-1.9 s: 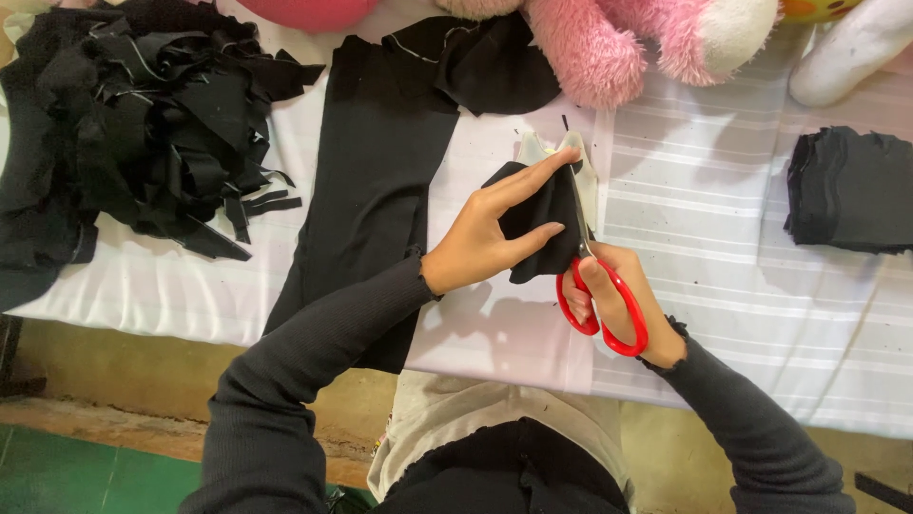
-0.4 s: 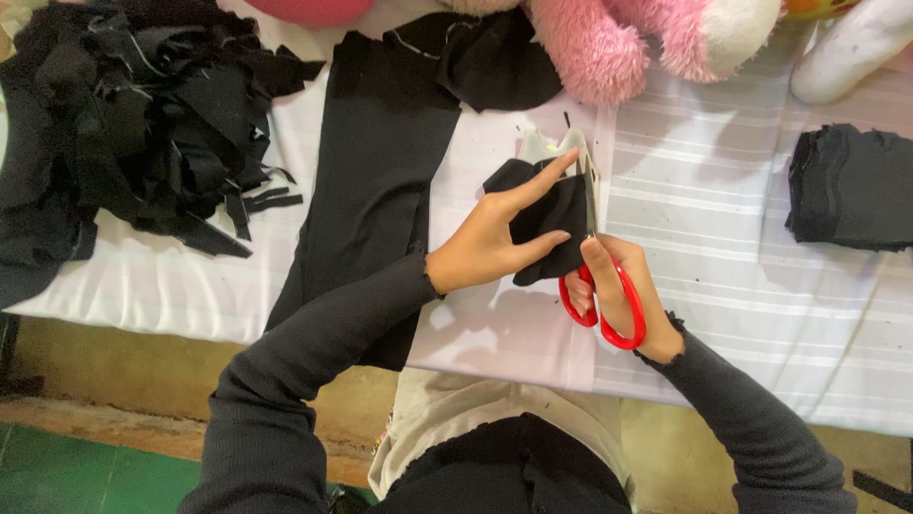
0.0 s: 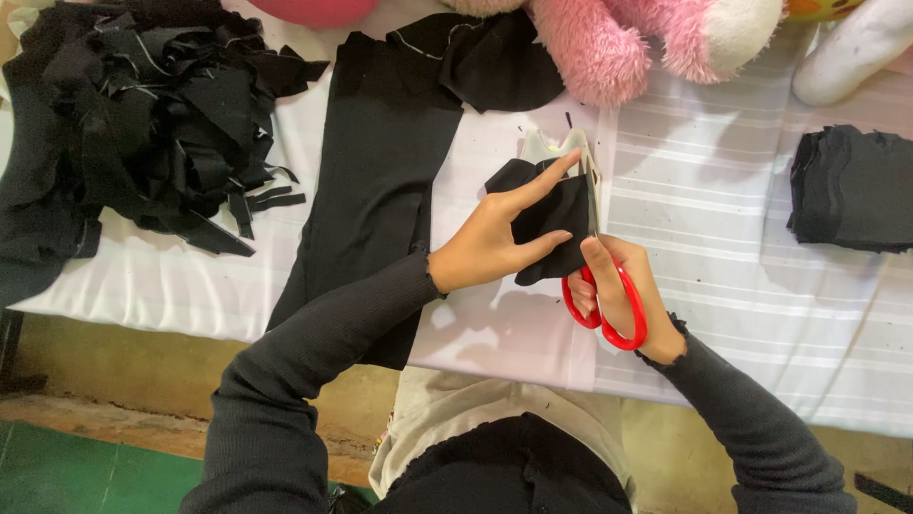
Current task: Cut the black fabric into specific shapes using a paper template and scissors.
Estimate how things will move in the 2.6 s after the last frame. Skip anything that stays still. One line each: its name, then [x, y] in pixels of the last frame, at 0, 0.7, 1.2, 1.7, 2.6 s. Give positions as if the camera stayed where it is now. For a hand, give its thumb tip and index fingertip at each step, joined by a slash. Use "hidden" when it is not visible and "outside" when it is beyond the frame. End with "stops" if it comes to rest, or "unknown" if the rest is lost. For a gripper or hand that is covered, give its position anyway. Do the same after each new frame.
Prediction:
red-handled scissors: [599, 266] [587, 242] [577, 212] [587, 211] [587, 211]
small black fabric cutout: [546, 223] [529, 200] [533, 215] [552, 249] [677, 210]
chalk-marked black fabric piece: hidden hidden hidden [510, 179] [541, 203]
left hand: [567, 235]/[573, 149] [546, 199]/[532, 117] [551, 226]/[582, 184] [580, 244]/[591, 206] [535, 186]/[540, 176]
right hand: [589, 235]/[577, 286] [565, 247]/[588, 218] [584, 220]/[593, 194] [566, 255]/[572, 235] [692, 195]/[696, 193]

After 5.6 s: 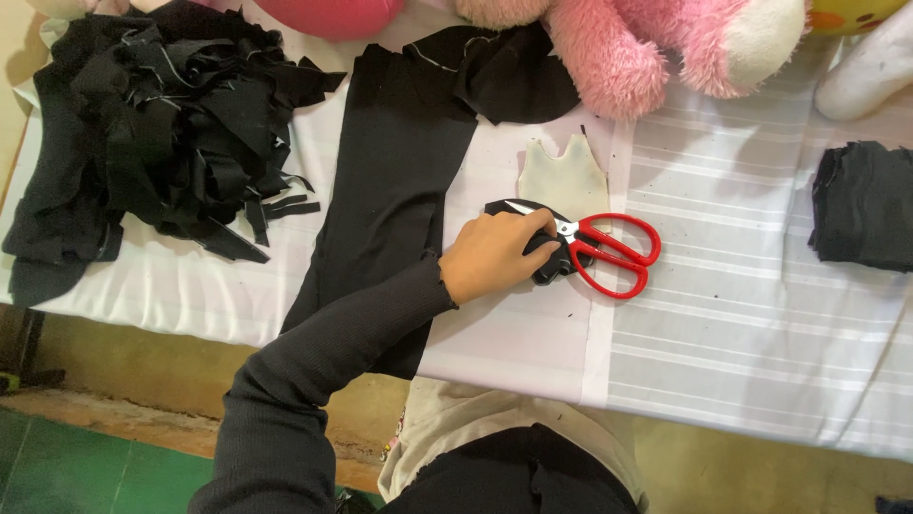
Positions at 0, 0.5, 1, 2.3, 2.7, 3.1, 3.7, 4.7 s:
red-handled scissors: [588, 243] [588, 243] [588, 243] [631, 191] [634, 203] [640, 210] [646, 206] [634, 208]
chalk-marked black fabric piece: [545, 246] [544, 247] [544, 246] [584, 199] [568, 214] [575, 221] stops
left hand: [548, 247]/[550, 235] [547, 249]/[549, 236] [560, 244]/[543, 241] [568, 228]/[558, 222] [564, 221]/[552, 218] [554, 222]/[573, 215] [564, 213]/[585, 193] [561, 217]/[584, 202]

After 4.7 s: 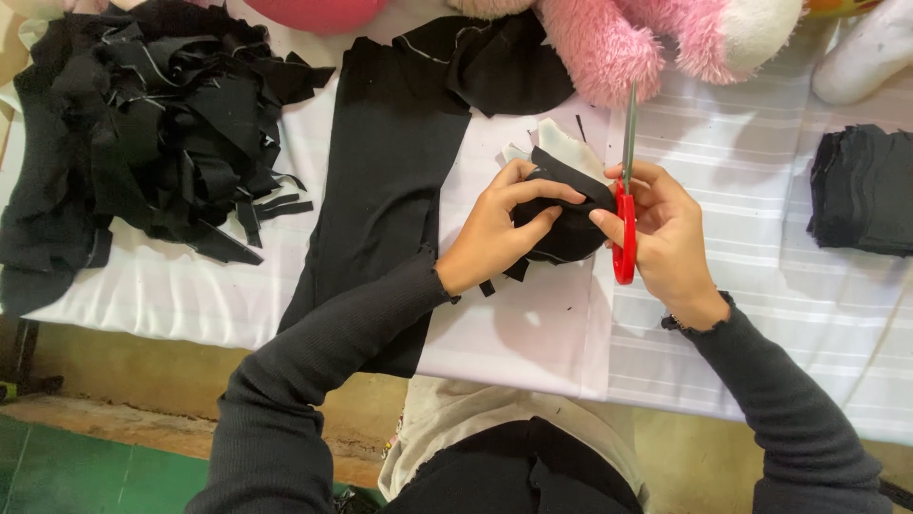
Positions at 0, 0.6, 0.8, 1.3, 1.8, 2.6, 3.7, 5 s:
red-handled scissors: [626, 197] [640, 191] [629, 193] [634, 193] [628, 195] [605, 225] [634, 218] [631, 207]
chalk-marked black fabric piece: [568, 214] [576, 206] [572, 208] [578, 206] [577, 207] [580, 257] [563, 239] [564, 198]
left hand: [553, 208]/[575, 192] [555, 217]/[574, 217] [550, 216]/[583, 212] [564, 234]/[597, 233] [558, 228]/[596, 224] [578, 251]/[583, 183] [539, 168]/[556, 203] [578, 223]/[561, 136]
right hand: [593, 218]/[609, 178] [608, 201]/[628, 168] [596, 211]/[618, 170] [603, 208]/[621, 169] [593, 207]/[613, 167] [580, 240]/[587, 190] [618, 243]/[605, 201] [614, 228]/[611, 187]

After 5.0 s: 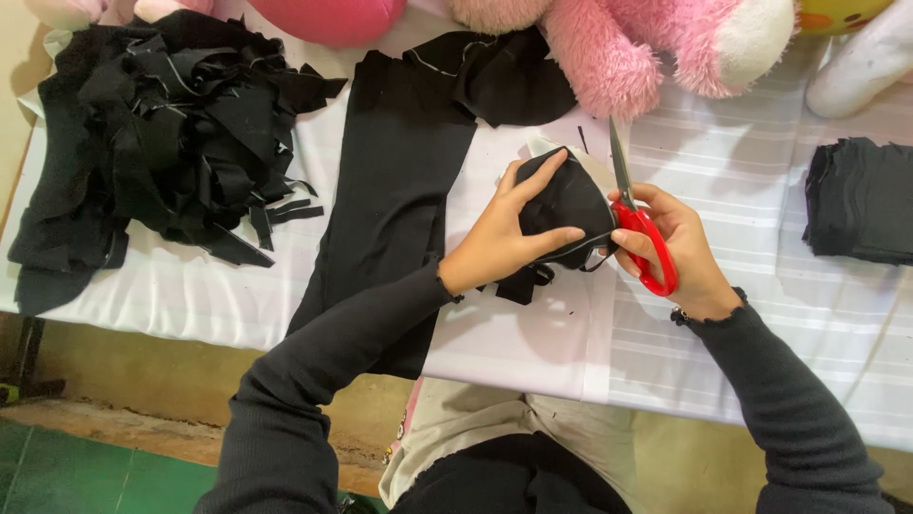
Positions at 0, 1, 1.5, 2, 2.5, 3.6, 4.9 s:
red-handled scissors: [632, 218] [635, 213] [650, 201] [620, 259] [579, 278] [604, 282] [607, 279]
chalk-marked black fabric piece: [566, 208] [569, 229] [557, 195] [528, 172] [522, 176] [556, 196] [566, 211]
left hand: [580, 233]/[564, 149] [579, 244]/[603, 240] [567, 200]/[584, 163] [552, 182]/[548, 113] [547, 185]/[538, 116] [566, 219]/[564, 143] [571, 227]/[587, 200]
right hand: [616, 239]/[613, 199] [614, 223]/[626, 182] [619, 216]/[645, 171] [580, 297]/[606, 234] [570, 293]/[548, 256] [627, 283]/[566, 267] [630, 265]/[573, 270]

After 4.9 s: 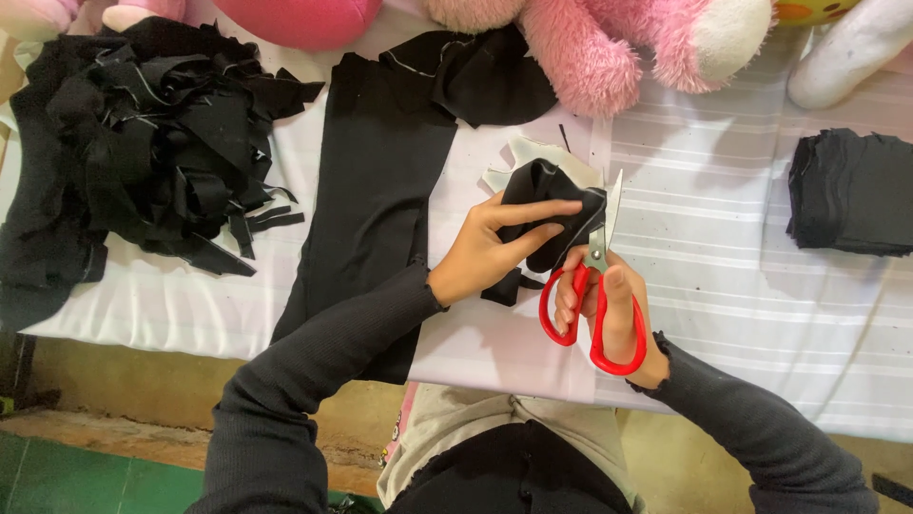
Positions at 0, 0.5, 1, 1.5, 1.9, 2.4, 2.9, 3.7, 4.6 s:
chalk-marked black fabric piece: [551, 211] [549, 204] [532, 190] [529, 188] [536, 196] [532, 191] [531, 189] [531, 188] [551, 218]
left hand: [557, 227]/[572, 200] [558, 217]/[562, 168] [551, 204]/[540, 146] [551, 213]/[552, 156] [555, 223]/[564, 162] [552, 221]/[559, 150] [552, 220]/[555, 145] [552, 220]/[555, 145] [564, 253]/[577, 165]
right hand: [617, 264]/[562, 270] [616, 256]/[563, 268] [594, 255]/[558, 276] [593, 282]/[540, 281] [591, 268]/[549, 275] [586, 258]/[555, 278] [590, 257]/[566, 285] [591, 253]/[569, 286] [605, 257]/[566, 286]

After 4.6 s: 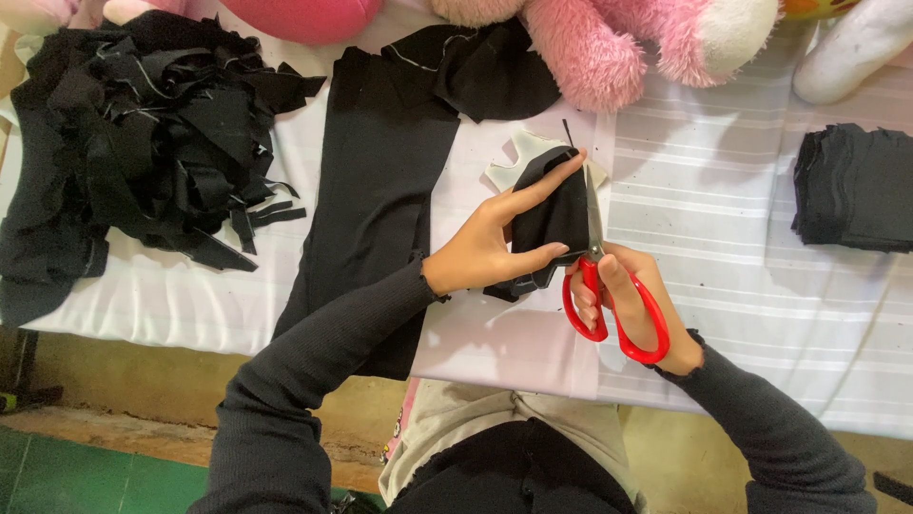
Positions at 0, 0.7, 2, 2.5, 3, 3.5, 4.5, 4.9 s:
red-handled scissors: [603, 274] [604, 274] [613, 267] [621, 261] [605, 265] [650, 240] [642, 241] [618, 249]
chalk-marked black fabric piece: [552, 211] [552, 212] [565, 232] [544, 233] [546, 254] [564, 249] [567, 248] [536, 204]
left hand: [565, 246]/[578, 157] [569, 250]/[574, 154] [575, 260]/[594, 175] [518, 164]/[496, 87] [562, 262]/[583, 201] [559, 224]/[577, 156] [556, 249]/[584, 247] [529, 195]/[559, 187]
right hand: [606, 250]/[568, 280] [604, 251]/[572, 287] [586, 258]/[578, 258] [595, 254]/[584, 251] [574, 257]/[576, 248] [635, 218]/[621, 214] [621, 221]/[610, 218] [602, 234]/[579, 224]

